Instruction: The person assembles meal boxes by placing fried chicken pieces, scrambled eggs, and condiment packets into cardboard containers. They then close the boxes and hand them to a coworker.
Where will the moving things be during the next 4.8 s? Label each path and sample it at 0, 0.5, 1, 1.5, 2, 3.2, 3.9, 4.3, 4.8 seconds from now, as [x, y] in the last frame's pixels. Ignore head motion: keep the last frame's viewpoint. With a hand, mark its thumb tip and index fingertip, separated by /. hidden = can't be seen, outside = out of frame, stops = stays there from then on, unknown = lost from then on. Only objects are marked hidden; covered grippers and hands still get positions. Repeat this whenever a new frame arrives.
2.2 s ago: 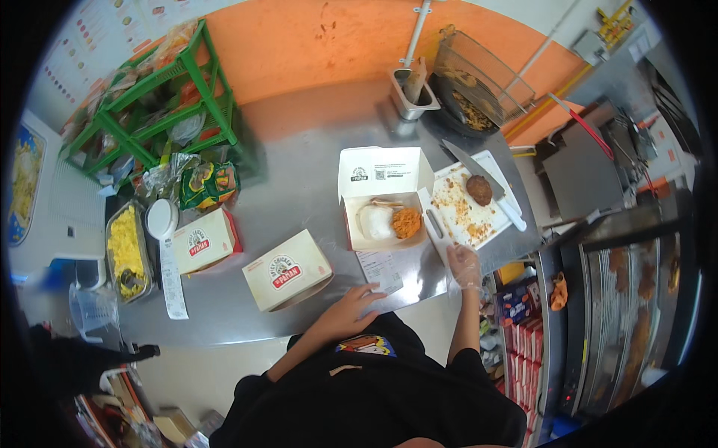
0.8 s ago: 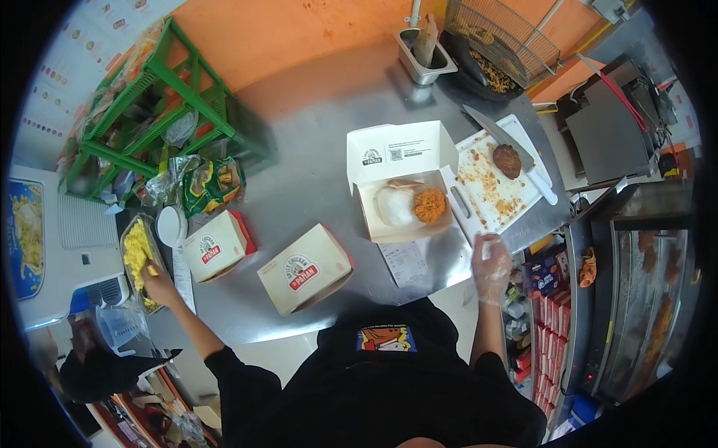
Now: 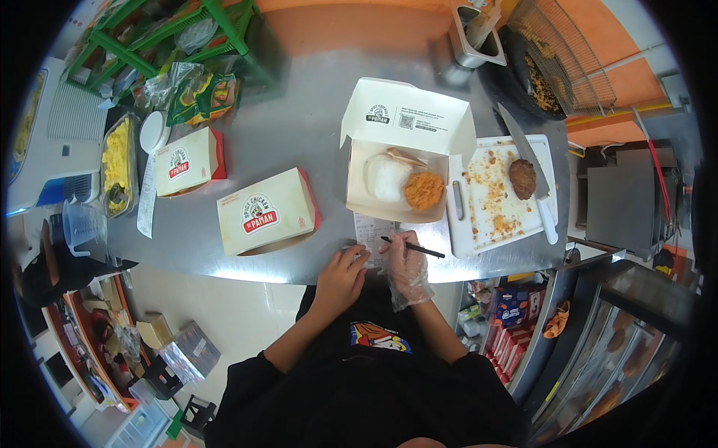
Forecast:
cream and red meal box with rice and chicken: [398, 178] [398, 178] [398, 178] [398, 178] [402, 178] [402, 199] [405, 211] [405, 266] [405, 266]
black pen: [414, 246] [412, 251] [394, 267] [327, 203] [248, 124] stops
clear plastic glove: [407, 271] [405, 270] [399, 295] [433, 217] [487, 148] [452, 216] [447, 223] [443, 224] [408, 189]
left hand: [362, 272]/[367, 256] [365, 272]/[368, 255] [364, 296]/[357, 271] [218, 125]/[217, 119] [369, 106]/[361, 79] [362, 222]/[371, 185] [368, 220]/[379, 197] [380, 241]/[383, 215] [435, 264]/[403, 209]
right hand: [396, 239]/[392, 242] [389, 239]/[389, 241] [365, 271]/[371, 272] [395, 192]/[426, 165] [469, 125]/[474, 103] [429, 222]/[422, 180] [427, 226]/[417, 205] [418, 216]/[415, 194] [392, 157]/[400, 113]

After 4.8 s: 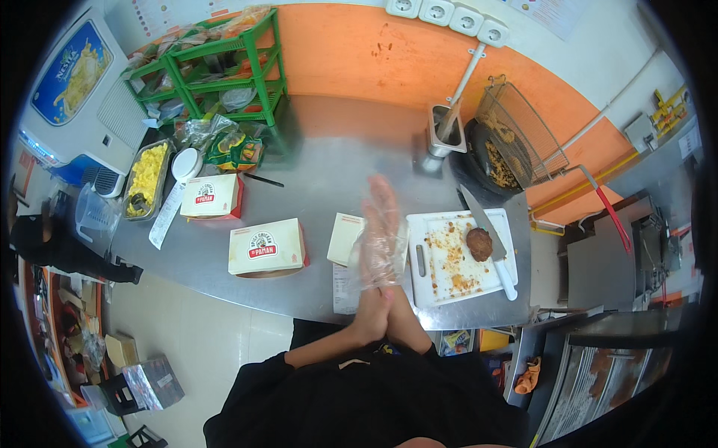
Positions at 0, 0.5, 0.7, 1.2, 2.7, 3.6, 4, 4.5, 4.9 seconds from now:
cream and red meal box with rice and chicken: [352, 240] [352, 240] [352, 240] [371, 244] [139, 269] [76, 229] [80, 197] stops
short paper receipt: [344, 289] [344, 289] [344, 289] [344, 289] [164, 299] [97, 227] [87, 211] [84, 213] [73, 213]
clear plastic glove: [380, 241] [373, 216] [319, 154] [353, 166] stops
left hand: [393, 290]/[374, 253] [371, 223]/[374, 190] [305, 130]/[324, 132] [291, 128]/[288, 129] [167, 305]/[154, 279] [87, 233]/[84, 222] [88, 214]/[78, 210] [85, 219]/[80, 212] [60, 219]/[57, 215]
right hand: [367, 207]/[377, 181] [351, 252]/[357, 223] [372, 274]/[386, 256] [389, 252]/[403, 255] [202, 260]/[208, 253] [78, 231]/[94, 231] [87, 200]/[103, 200] [81, 201]/[92, 198] [91, 265]/[97, 268]

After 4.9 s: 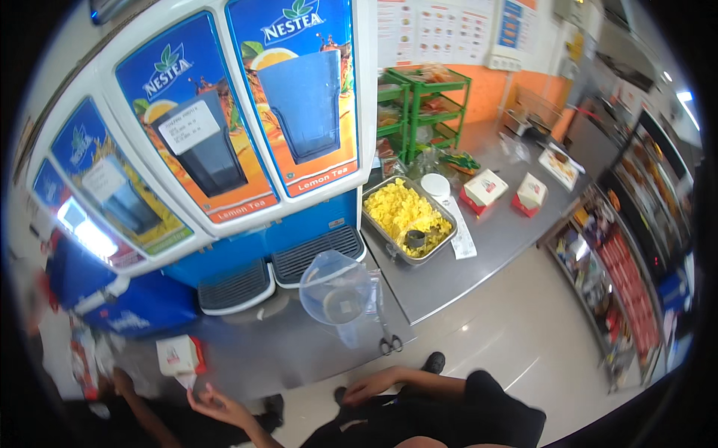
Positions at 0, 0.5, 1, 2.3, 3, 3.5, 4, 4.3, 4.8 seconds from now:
cream and red meal box: [530, 194] [530, 194] [528, 201] [531, 203] [527, 202] [479, 190] [481, 194] [480, 192] [477, 188]
long paper receipt: [459, 230] [459, 230] [459, 230] [459, 230] [459, 230] [453, 236] [462, 235] [471, 232] [447, 217]
left hand: [207, 388]/[189, 386] [482, 269]/[472, 262] [547, 210]/[542, 193] [538, 220]/[536, 218] [538, 218]/[535, 218] [455, 219]/[444, 215] [455, 225]/[436, 222] [463, 217]/[449, 218] [458, 207]/[452, 214]
right hand: [348, 401]/[343, 404] [527, 254]/[528, 257] [535, 188]/[539, 183] [541, 214]/[532, 205] [535, 189]/[527, 189] [490, 173]/[483, 171] [494, 178]/[486, 189] [493, 177]/[485, 187] [493, 171]/[483, 182]

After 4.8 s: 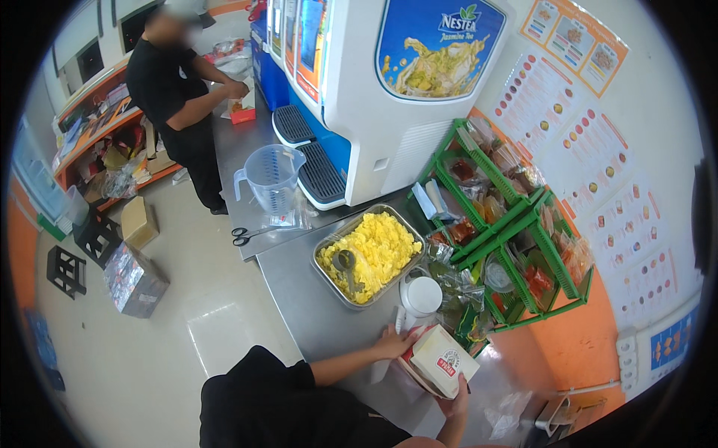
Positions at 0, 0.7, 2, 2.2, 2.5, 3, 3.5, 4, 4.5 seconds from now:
cream and red meal box: [443, 360] [436, 369] [212, 158] [236, 149] [259, 151] [248, 133] stops
cream and red meal box: [423, 368] [417, 387] [207, 181] [229, 172] [252, 171] [256, 160] [256, 160] hidden hidden
long paper receipt: [402, 325] [389, 334] [194, 190] [215, 178] [241, 167] [227, 142] [227, 142] [227, 142] hidden
left hand: [413, 336]/[409, 335] [398, 338]/[404, 334] [209, 157]/[220, 165] [235, 148]/[245, 155] [254, 146]/[261, 151] [218, 111]/[225, 108] [203, 250]/[198, 249] [406, 362]/[424, 354] [461, 323]/[468, 317]
right hand: [465, 374]/[452, 366] [460, 386]/[449, 372] [226, 170]/[239, 181] [245, 159]/[255, 172] [262, 162]/[275, 182] [202, 198]/[207, 201] [248, 317]/[250, 323] [472, 434]/[476, 442] [494, 422]/[506, 428]

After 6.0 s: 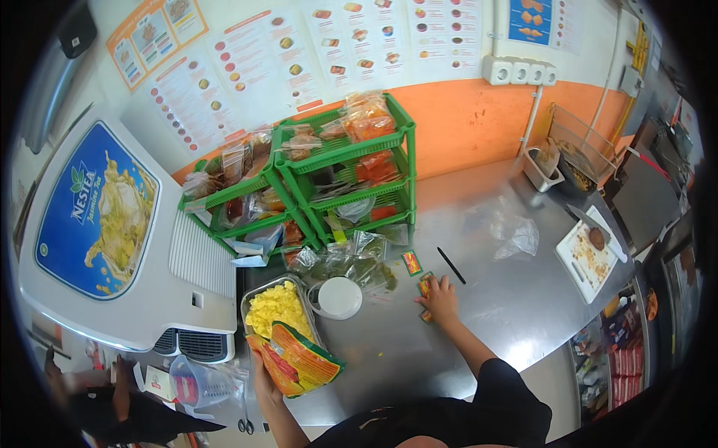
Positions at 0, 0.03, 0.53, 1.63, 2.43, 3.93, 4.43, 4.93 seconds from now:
green and orange sauce bag: [296, 360] [297, 360] [315, 352] [318, 347] [323, 350] outside hidden hidden
small sauce sachets: [426, 297] [426, 296] [415, 269] hidden hidden hidden hidden hidden
left hand: [250, 351]/[262, 337] [252, 352]/[263, 338] [268, 346]/[279, 333] [276, 343]/[287, 331] [280, 345]/[292, 335] outside unknown
right hand: [414, 302]/[431, 276] [415, 300]/[431, 277] [409, 260]/[412, 266] [395, 202]/[398, 193] [381, 208]/[383, 204] unknown

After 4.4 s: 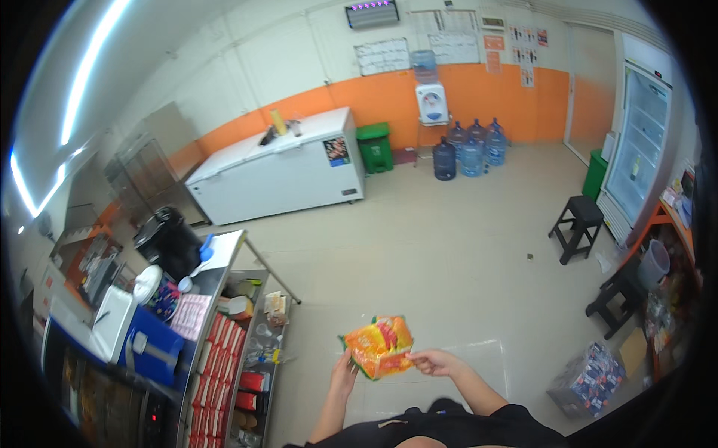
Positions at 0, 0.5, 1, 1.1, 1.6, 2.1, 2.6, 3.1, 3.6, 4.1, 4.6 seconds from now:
green and orange sauce bag: [378, 346] [400, 230] [371, 171] [372, 162] [373, 133] [364, 138] [367, 136] hidden hidden hidden hidden
clear packet of orange sauce: [394, 361] [401, 225] [368, 164] [368, 155] [370, 136] [362, 140] hidden hidden hidden hidden hidden
left hand: [347, 351]/[353, 348] [381, 233]/[386, 236] [359, 172]/[364, 176] [360, 163]/[364, 166] [363, 135]/[366, 137] [357, 139]/[360, 141] [364, 139]/[364, 140] [412, 145]/[418, 149] [422, 180]/[427, 187] [418, 242]/[422, 250] [397, 315]/[399, 320]
right hand: [407, 353]/[411, 357] [403, 219]/[407, 220] [369, 162]/[376, 161] [370, 152]/[377, 152] [381, 122]/[382, 124] [406, 142]/[406, 142] [400, 153]/[400, 157] [399, 171]/[399, 176] [395, 197]/[396, 207] [353, 232]/[355, 234] [271, 320]/[274, 318]

